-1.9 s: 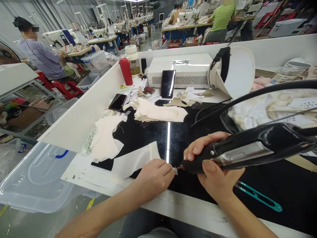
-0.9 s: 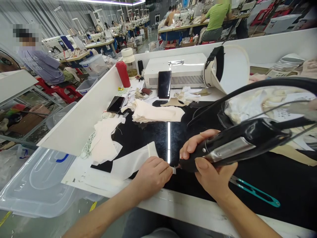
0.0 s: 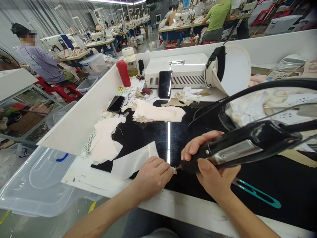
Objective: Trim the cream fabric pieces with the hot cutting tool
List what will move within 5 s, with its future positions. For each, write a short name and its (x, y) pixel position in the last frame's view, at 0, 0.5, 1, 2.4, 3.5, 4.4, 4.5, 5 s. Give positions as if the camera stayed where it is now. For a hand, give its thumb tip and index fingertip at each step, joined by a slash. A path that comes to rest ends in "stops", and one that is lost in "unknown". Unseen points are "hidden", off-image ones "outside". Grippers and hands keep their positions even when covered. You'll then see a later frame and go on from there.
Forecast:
black hot cutting tool: (238, 147) (245, 151) (244, 150) (240, 163) (218, 147) (236, 156) (229, 157) (239, 162)
left hand: (172, 169)/(170, 175) (171, 170)/(169, 176) (172, 169)/(170, 175) (164, 170)/(164, 171) (162, 167)/(166, 170) stops
right hand: (196, 157)/(206, 138) (200, 158)/(211, 140) (199, 156)/(208, 141) (203, 168)/(210, 152) (185, 153)/(198, 139) (198, 158)/(211, 141) (194, 162)/(204, 146) (199, 164)/(209, 148)

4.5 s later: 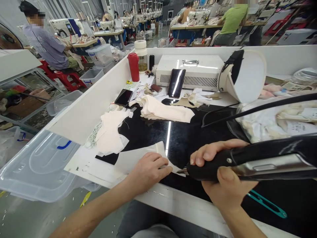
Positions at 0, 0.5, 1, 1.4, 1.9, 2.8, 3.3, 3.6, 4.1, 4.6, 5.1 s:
black hot cutting tool: (260, 162) (273, 168) (271, 159) (271, 131) (234, 131) (226, 131) (224, 136) (223, 138) (229, 139) (232, 140) (237, 155)
cream fabric piece: (146, 159) (146, 159) (148, 158) (158, 165) (154, 166) (152, 165) (153, 166) (152, 166) (153, 169) (149, 167) (150, 168)
left hand: (166, 165)/(170, 168) (167, 165)/(170, 169) (161, 162)/(163, 161) (158, 164)/(162, 168) (166, 165)/(175, 154) (162, 165)/(174, 154) (163, 166)/(173, 153) (163, 168)/(174, 152) (159, 156)/(162, 153) (152, 155)/(160, 155) (154, 151)/(161, 151)
right hand: (217, 163)/(226, 148) (224, 166)/(232, 151) (219, 158)/(232, 143) (227, 133)/(235, 124) (202, 133)/(211, 126) (195, 132)/(206, 126) (193, 138)/(201, 130) (191, 140)/(199, 132) (195, 143)/(203, 132) (196, 146)/(203, 133) (203, 156)/(209, 145)

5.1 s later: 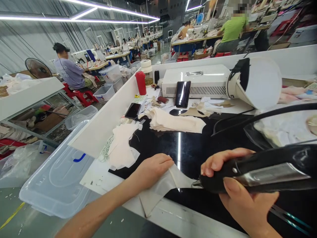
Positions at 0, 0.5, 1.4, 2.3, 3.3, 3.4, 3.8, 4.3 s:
black hot cutting tool: (263, 173) (231, 134) (224, 136) (239, 144) (261, 154) (282, 158) (286, 165) (275, 165)
cream fabric piece: (163, 184) (165, 184) (164, 185) (163, 185) (163, 181) (163, 180) (161, 179) (161, 177)
left hand: (166, 165)/(173, 165) (168, 166)/(174, 166) (169, 169)/(173, 167) (172, 174)/(175, 175) (171, 175)/(177, 177) (174, 177)/(181, 177) (184, 182)/(189, 185) (182, 185)/(189, 185)
right hand: (222, 173)/(227, 161) (196, 138)/(207, 129) (192, 139)/(203, 133) (201, 147)/(210, 138) (214, 154)/(223, 145) (227, 157)/(238, 148) (230, 165)/(240, 153) (225, 166)/(231, 151)

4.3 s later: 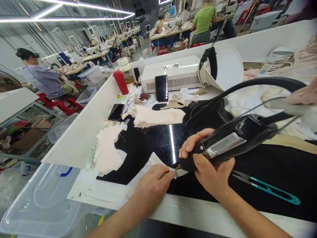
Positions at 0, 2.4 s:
cream fabric piece: (150, 173) (155, 116)
left hand: (169, 176)/(175, 174) (147, 107)/(146, 106)
right hand: (190, 151)/(197, 137) (167, 109)/(167, 108)

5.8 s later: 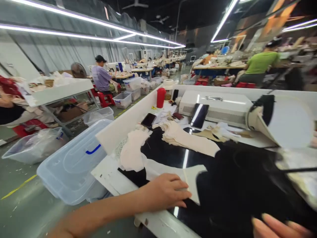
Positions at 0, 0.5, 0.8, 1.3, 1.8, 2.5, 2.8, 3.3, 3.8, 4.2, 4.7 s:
black hot cutting tool: hidden outside outside outside (303, 224) (298, 220) (296, 220) (295, 219) (294, 218) (293, 218) (294, 214)
left hand: (190, 211)/(188, 197) (189, 210)/(191, 208) (192, 211)/(190, 216) (194, 209)/(192, 213) (196, 210)/(195, 214) (195, 204)/(194, 202) (193, 203)/(198, 210) (200, 208)/(197, 209) stops

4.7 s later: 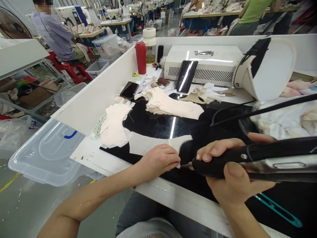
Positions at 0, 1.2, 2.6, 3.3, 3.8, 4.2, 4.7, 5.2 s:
black hot cutting tool: (275, 162) (275, 170) (300, 133) (278, 131) (270, 132) (289, 129) (284, 130) (287, 137)
cream fabric piece: (157, 145) (157, 146) (151, 153) (154, 152) (152, 152) stops
left hand: (180, 163)/(178, 166) (170, 156)/(174, 158) (187, 158)/(186, 163) (192, 149)/(190, 157) (189, 151)/(186, 160) (189, 153)/(187, 158) (190, 154)/(188, 158) (191, 155)/(189, 157)
right hand: (222, 156)/(249, 138) (215, 165)/(241, 143) (240, 130)/(265, 120) (223, 130)/(248, 127) (223, 130)/(241, 126) (230, 128)/(253, 124) (229, 129)/(253, 124) (227, 133)/(255, 129)

